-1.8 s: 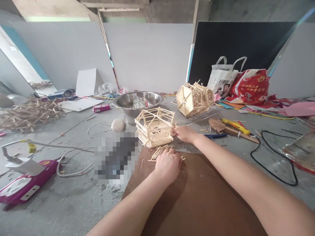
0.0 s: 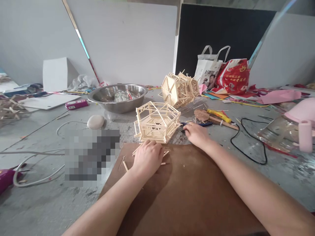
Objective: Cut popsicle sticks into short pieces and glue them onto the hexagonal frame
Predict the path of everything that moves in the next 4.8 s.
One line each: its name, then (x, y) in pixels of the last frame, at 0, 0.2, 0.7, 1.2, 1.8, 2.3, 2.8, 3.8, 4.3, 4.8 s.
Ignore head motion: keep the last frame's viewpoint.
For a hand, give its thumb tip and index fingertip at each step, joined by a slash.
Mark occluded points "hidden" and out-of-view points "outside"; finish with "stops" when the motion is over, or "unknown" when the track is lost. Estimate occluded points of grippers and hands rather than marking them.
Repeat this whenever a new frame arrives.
blue-handled cutters: (187, 128) (198, 133) (198, 133) (198, 133) (198, 133) (198, 133) (198, 133) (197, 136) (196, 138) (188, 143)
left hand: (163, 149)/(159, 154) (161, 148)/(158, 154) (164, 150)/(161, 150) (162, 153)/(160, 150) (161, 151)/(160, 150) (162, 152)/(160, 147) stops
right hand: (187, 132)/(184, 130) (170, 140)/(169, 142) (166, 141)/(169, 146) (166, 141)/(168, 144) (166, 139)/(169, 143) (167, 142)/(167, 142) (170, 140)/(170, 142) unknown

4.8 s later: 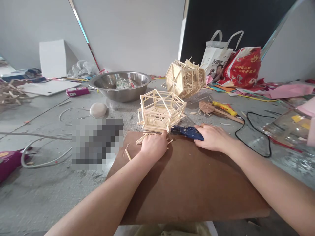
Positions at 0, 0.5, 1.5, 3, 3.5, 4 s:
blue-handled cutters: (192, 133) (190, 137) (189, 141) (191, 141) (202, 137) (206, 124)
right hand: (196, 140)/(195, 128) (193, 144)/(195, 134) (192, 149)/(198, 144) (191, 147)/(197, 150) (200, 144)/(205, 141) (199, 128)/(201, 123)

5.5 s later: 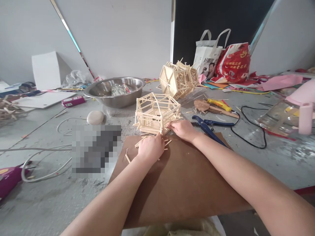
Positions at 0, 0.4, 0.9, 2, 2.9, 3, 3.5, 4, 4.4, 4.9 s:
right hand: (168, 127)/(168, 127) (168, 127)/(167, 127) (167, 128)/(167, 127) (167, 129)/(167, 128) (167, 131)/(167, 127) (167, 131)/(166, 126) (167, 131)/(164, 126) (179, 120)/(175, 118) (223, 107)/(224, 105) (216, 112)/(223, 108)

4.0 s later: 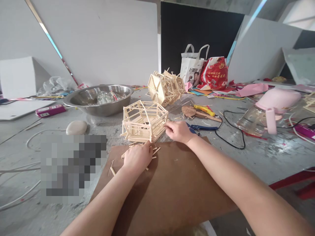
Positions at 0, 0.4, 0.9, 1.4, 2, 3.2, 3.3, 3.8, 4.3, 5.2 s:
yellow glue gun: (204, 110) (204, 110) (203, 110) (201, 107) (204, 105) (194, 113) stops
brown wooden paddle: (192, 112) (192, 112) (192, 113) (193, 106) (195, 105) (184, 113) stops
right hand: (168, 127)/(164, 126) (208, 113)/(210, 111) (203, 118)/(209, 113) (203, 114)/(203, 112) (205, 112)/(206, 111) (200, 121)/(197, 115) (199, 121)/(198, 113) (200, 120)/(201, 113) (200, 121)/(201, 113) (202, 120)/(201, 115)

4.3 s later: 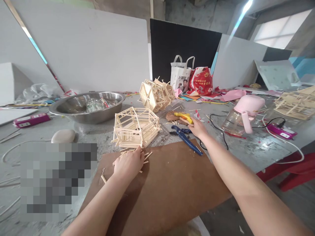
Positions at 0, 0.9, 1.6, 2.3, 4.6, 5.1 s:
right hand: (190, 125)/(190, 118) (191, 124)/(190, 120) (160, 143)/(159, 145) (147, 148)/(149, 151) unknown

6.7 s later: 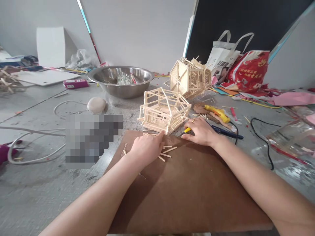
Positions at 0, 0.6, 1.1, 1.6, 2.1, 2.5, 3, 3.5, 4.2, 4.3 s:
yellow utility knife: (188, 130) (190, 125) (188, 129) (180, 131) (178, 129) stops
left hand: (162, 142)/(162, 135) (165, 141)/(163, 135) (161, 138)/(157, 131) (158, 135)/(154, 128) (159, 135)/(155, 127) (159, 135)/(156, 128) (159, 135)/(156, 128) (160, 136)/(157, 127) (161, 137)/(158, 129) (161, 137)/(158, 130)
right hand: (184, 134)/(186, 130) (184, 127)/(189, 126) (183, 130)/(189, 129) (174, 132)/(183, 133) (176, 131)/(180, 129) (178, 130)/(182, 131) stops

